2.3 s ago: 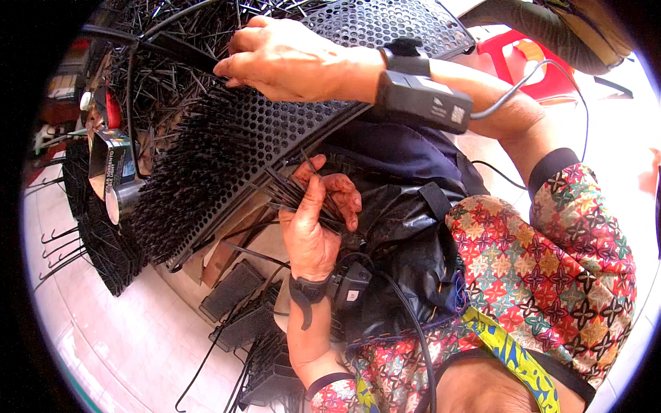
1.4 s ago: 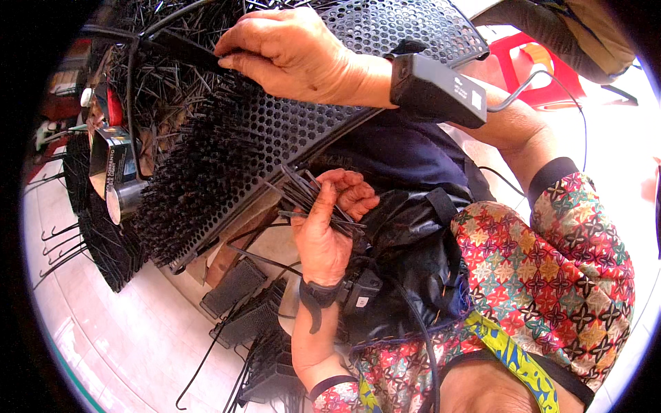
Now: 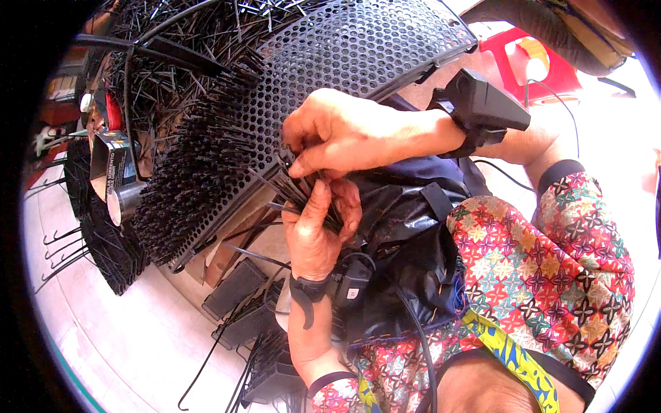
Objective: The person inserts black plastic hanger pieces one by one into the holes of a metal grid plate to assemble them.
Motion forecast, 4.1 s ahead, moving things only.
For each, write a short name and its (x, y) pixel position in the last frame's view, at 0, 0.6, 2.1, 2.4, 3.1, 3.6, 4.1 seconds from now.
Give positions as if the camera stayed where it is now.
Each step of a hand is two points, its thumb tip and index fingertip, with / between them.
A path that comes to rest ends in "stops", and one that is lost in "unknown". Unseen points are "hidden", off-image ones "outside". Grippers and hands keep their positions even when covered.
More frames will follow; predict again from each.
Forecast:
few black plastic sticks: (293, 165) (311, 152) (269, 55) (265, 63) (218, 92) (223, 91) (239, 82)
left hand: (314, 180)/(337, 171) (321, 183)/(336, 172) (330, 175)/(338, 168) (332, 182)/(341, 172) (330, 181)/(341, 173) (330, 180)/(341, 172) (319, 181)/(330, 168)
right hand: (296, 176)/(308, 160) (297, 138)/(302, 138) (274, 34)/(272, 26) (267, 45)/(265, 35) (224, 85)/(212, 80) (231, 87)/(227, 78) (251, 87)/(254, 76)

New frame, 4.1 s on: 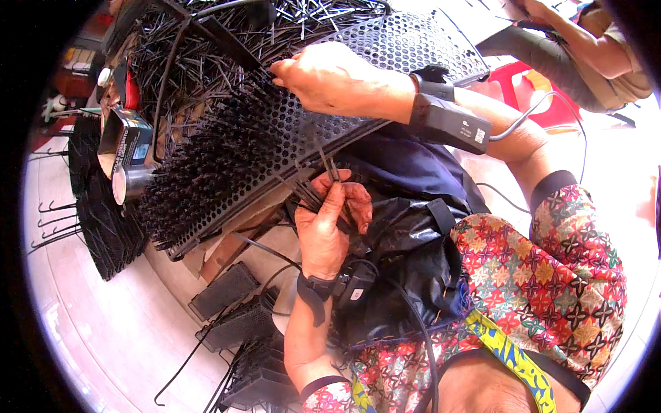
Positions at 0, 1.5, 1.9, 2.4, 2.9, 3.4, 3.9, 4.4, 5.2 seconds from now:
few black plastic sticks: (273, 81) (266, 67) hidden hidden hidden hidden hidden hidden hidden
black plastic stick: hidden hidden (324, 173) (316, 127) (260, 90) hidden hidden hidden hidden
left hand: (335, 183)/(345, 173) (328, 186)/(335, 169) (324, 181)/(333, 162) (320, 173)/(339, 158) (324, 175)/(350, 165) (322, 181)/(356, 168) (326, 178)/(361, 165) (329, 179)/(363, 167) (315, 194)/(336, 190)
right hand: (283, 87)/(287, 78) (264, 66)/(265, 52) (267, 113)/(257, 104) (311, 103)/(307, 85) (276, 88)/(269, 77) (307, 164)/(300, 143) (298, 45)/(305, 32) (286, 103)/(278, 93) (310, 180)/(317, 177)

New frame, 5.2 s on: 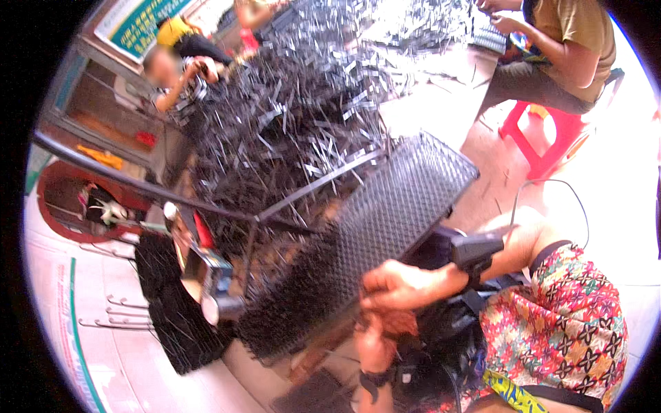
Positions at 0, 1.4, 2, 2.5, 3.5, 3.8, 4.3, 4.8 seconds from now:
bundle of black plastic sticks: (370, 315) hidden hidden hidden (388, 306) (385, 302) (390, 303) (388, 308)
left hand: (372, 310)/(388, 304) (408, 288)/(414, 293) (408, 288)/(413, 290) (407, 293)/(412, 294) (394, 301)/(403, 287) (393, 300)/(402, 285) (394, 301)/(409, 289) (391, 307)/(410, 293)
right hand: (367, 302)/(372, 298) (465, 259)/(469, 261) (465, 251)/(470, 255) (380, 263)/(387, 267) (341, 238)/(331, 221) (336, 250)/(325, 238) (334, 262)/(337, 254) (377, 300)/(378, 289)

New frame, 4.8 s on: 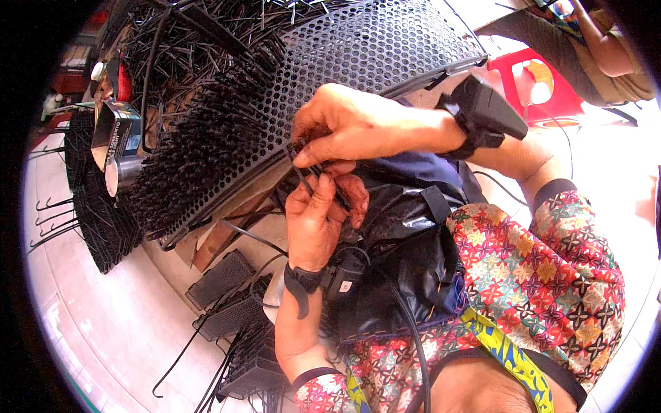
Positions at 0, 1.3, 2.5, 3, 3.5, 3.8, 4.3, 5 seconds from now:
left hand: (319, 176)/(349, 164) (328, 169)/(348, 167) (332, 171)/(356, 159) (331, 170)/(354, 160) (329, 171)/(353, 163) (331, 168)/(354, 163) (334, 169)/(352, 164) (343, 179)/(347, 162)
right hand: (302, 160)/(306, 147) (262, 92)/(272, 77) (260, 61)/(256, 62) (244, 74)/(237, 73) (236, 96)/(232, 93) (236, 104)/(225, 96) (245, 111)/(244, 102) (426, 5)/outside

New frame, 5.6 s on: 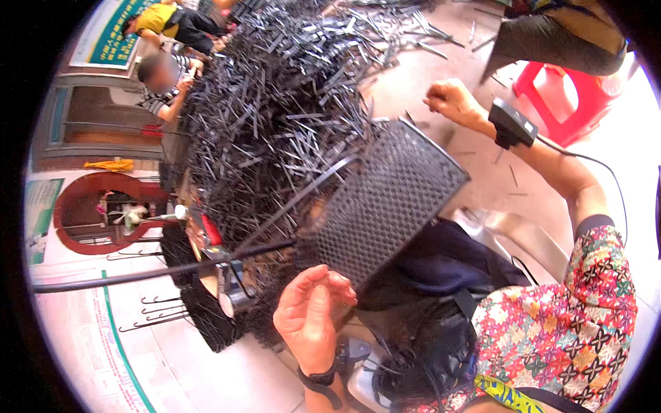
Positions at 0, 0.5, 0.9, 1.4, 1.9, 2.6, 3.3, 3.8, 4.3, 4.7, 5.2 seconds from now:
thick bundle of black plastic sticks: hidden hidden hidden hidden hidden hidden hidden hidden (343, 140) (334, 110) (250, 120)
left hand: (318, 287)/(321, 267) (276, 161)/(278, 150) (297, 157)/(289, 128) (341, 205)/(343, 144) (340, 175)/(342, 130) (334, 176)/(344, 137) (341, 186)/(342, 145) (335, 170)/(344, 153) (338, 152)/(347, 138) (337, 114)/(321, 91) (246, 98)/(230, 96)
right hand: (424, 100)/(428, 100) (427, 93)/(431, 92) (434, 91)/(438, 91) (438, 91)/(440, 89) (440, 92)/(442, 89) (440, 93)/(442, 89) (440, 90)/(444, 89) (440, 91)/(442, 88) (442, 91)/(444, 88) (442, 89)/(444, 87) (437, 80)/(440, 80)

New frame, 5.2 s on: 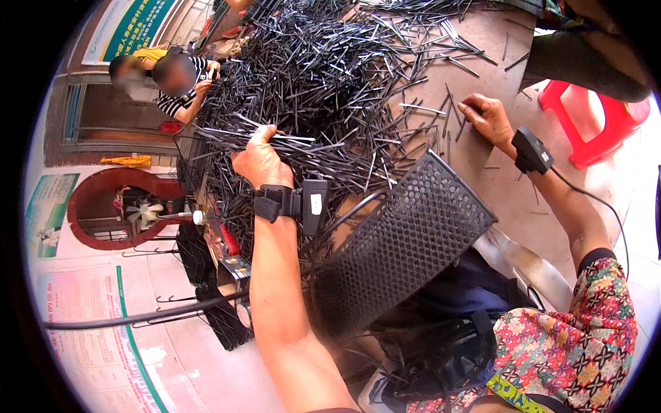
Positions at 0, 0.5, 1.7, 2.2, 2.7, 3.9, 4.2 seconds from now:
thick bundle of black plastic sticks: (277, 147) (282, 156) (277, 178) (327, 228) (406, 302) (397, 309) (394, 311)
left hand: (272, 125)/(255, 122) (283, 141)/(274, 137) (242, 162)/(244, 166) (306, 188)/(319, 190) (429, 316)/(423, 282) (405, 303)/(409, 293) (407, 307)/(400, 292)
right hand: (459, 105)/(463, 104) (329, 193)/(304, 147) (386, 148)/(383, 141) (338, 141)/(335, 172) (349, 230)/(343, 232) (355, 257)/(359, 267) (367, 252)/(365, 239)

